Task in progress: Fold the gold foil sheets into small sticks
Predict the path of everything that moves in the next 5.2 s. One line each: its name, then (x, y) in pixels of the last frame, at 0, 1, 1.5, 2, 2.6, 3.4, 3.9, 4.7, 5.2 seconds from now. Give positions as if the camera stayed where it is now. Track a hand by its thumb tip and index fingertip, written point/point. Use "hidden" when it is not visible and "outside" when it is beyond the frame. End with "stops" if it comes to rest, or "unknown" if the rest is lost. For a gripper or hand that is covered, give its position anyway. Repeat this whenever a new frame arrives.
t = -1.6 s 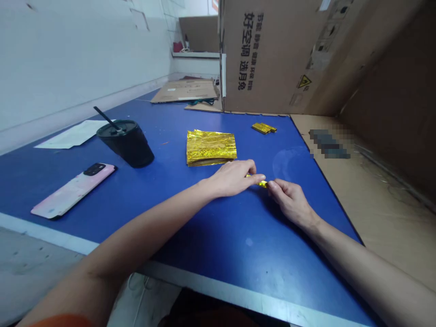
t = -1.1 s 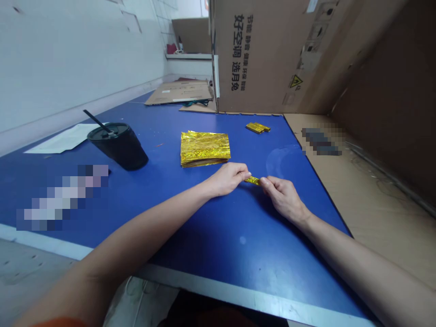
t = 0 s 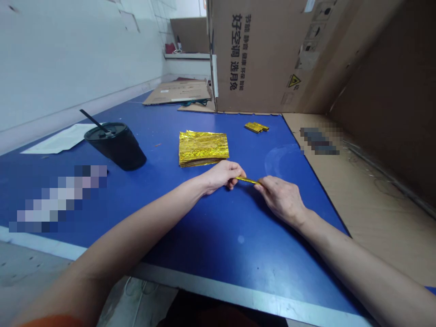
folded gold foil strip: (248, 181) (250, 179) (254, 188) (249, 179) (251, 180) (251, 182) (254, 181) (253, 170) (257, 178)
left hand: (244, 170)/(244, 178) (245, 173)/(243, 180) (253, 181)/(248, 189) (245, 169)/(237, 178) (252, 174)/(247, 182) (246, 169)/(244, 175) (247, 177)/(246, 166) (243, 168)/(243, 171) (248, 176)/(248, 171)
right hand: (257, 186)/(259, 190) (259, 184)/(259, 192) (253, 190)/(254, 193) (253, 187)/(263, 193) (257, 185)/(261, 196) (257, 184)/(258, 193) (260, 178)/(265, 191) (263, 175)/(264, 179) (261, 177)/(263, 181)

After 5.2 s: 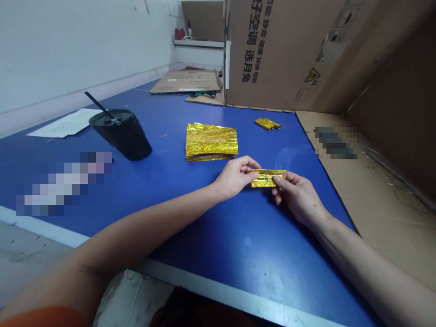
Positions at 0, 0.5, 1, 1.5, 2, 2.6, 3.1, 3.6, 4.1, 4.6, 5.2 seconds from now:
folded gold foil strip: (268, 178) (262, 183) (267, 183) (262, 191) (262, 197) (261, 180) (262, 184) (258, 189) (259, 194) (263, 193) (267, 187)
left hand: (258, 175)/(259, 170) (257, 172)/(256, 174) (261, 163)/(255, 167) (257, 179)/(259, 174) (266, 182)/(262, 172) (255, 171)/(254, 172) (258, 182)/(263, 180) (257, 183)/(262, 184) (260, 186)/(263, 186) (261, 188)/(262, 189) (258, 188)/(266, 185)
right hand: (273, 178)/(274, 181) (268, 184)/(270, 184) (273, 182)/(270, 187) (274, 181)/(268, 188) (264, 187)/(266, 196) (276, 179)/(278, 179) (275, 177)/(272, 181) (272, 181)/(272, 188) (269, 183)/(272, 193) (267, 186)/(271, 191) (274, 182)/(276, 184)

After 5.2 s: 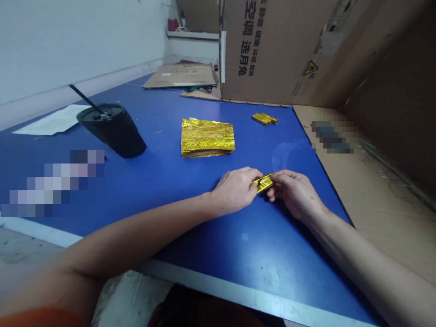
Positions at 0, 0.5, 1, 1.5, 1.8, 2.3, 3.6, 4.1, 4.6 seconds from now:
folded gold foil strip: (264, 183) (265, 181) (268, 181) (268, 177) (267, 181) (269, 180) (269, 173) (272, 203) (260, 176)
left hand: (255, 184)/(263, 180) (255, 185)/(268, 183) (256, 190)/(272, 183) (254, 187)/(271, 181) (253, 188)/(273, 181) (255, 189)/(273, 183) (267, 185)/(272, 171) (270, 190)/(267, 181) (250, 168)/(249, 161)
right hand: (271, 177)/(273, 179) (274, 171)/(277, 175) (276, 169)/(280, 174) (276, 172)/(275, 170) (275, 172)/(277, 174) (275, 173)/(278, 174) (279, 168)/(281, 164) (270, 183)/(272, 181) (278, 169)/(278, 172)

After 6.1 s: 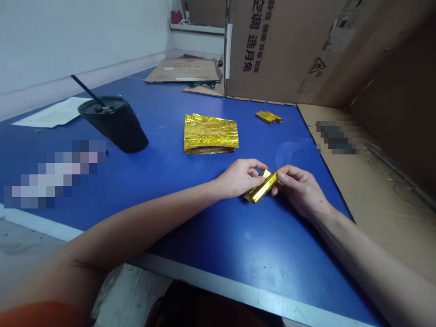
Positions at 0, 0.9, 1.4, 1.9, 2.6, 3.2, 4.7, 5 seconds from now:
folded gold foil strip: (262, 186) (260, 191) (260, 197) (263, 194) (264, 189) (268, 183) stops
left hand: (266, 180)/(269, 171) (264, 180)/(266, 186) (265, 185)/(271, 194) (268, 187)/(274, 194) (258, 203)/(277, 193) (261, 198)/(274, 190) (264, 188)/(274, 184) (264, 190)/(275, 181)
right hand: (278, 174)/(277, 180) (276, 177)/(276, 181) (267, 181)/(271, 185) (271, 178)/(273, 184) (274, 178)/(274, 183) (274, 171)/(277, 174) (269, 179)/(268, 170) (267, 183)/(267, 169)

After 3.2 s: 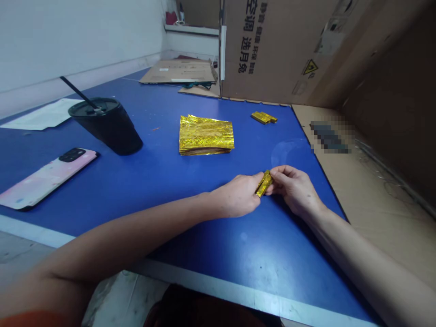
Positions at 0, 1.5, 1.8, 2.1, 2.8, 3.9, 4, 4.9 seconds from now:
folded gold foil strip: (264, 183) (263, 181) (262, 180) (264, 180) (265, 180) (266, 171) (266, 172) (259, 176)
left hand: (256, 198)/(269, 191) (260, 188)/(269, 184) (260, 190)/(270, 181) (263, 194)/(271, 180) (267, 194)/(272, 179) (264, 172)/(260, 164) (263, 171)/(259, 165) (261, 175)/(260, 170)
right hand: (269, 172)/(272, 174) (264, 179)/(263, 170) (262, 183)/(263, 169) (263, 181)/(264, 168) (264, 179)/(266, 168) (268, 179)/(268, 176) (268, 178)/(268, 177) (267, 177)/(264, 172)

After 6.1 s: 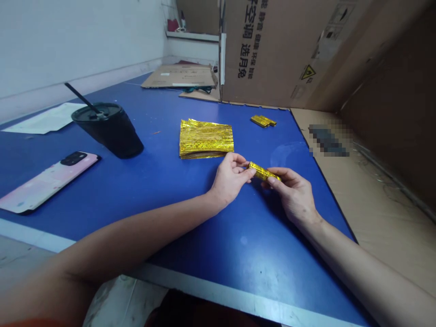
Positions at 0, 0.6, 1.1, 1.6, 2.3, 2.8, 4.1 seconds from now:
folded gold foil strip: (264, 174) (265, 174) (262, 177) stops
left hand: (256, 172)/(247, 164) (253, 168)/(252, 172) (257, 174)/(256, 175) (254, 176)/(255, 177) (253, 174)/(256, 170) stops
right hand: (269, 178)/(269, 171) (268, 180)/(268, 172) (264, 183)/(262, 173) (262, 186)/(257, 176) (263, 183)/(259, 175) (266, 182)/(260, 178) (268, 176)/(266, 175)

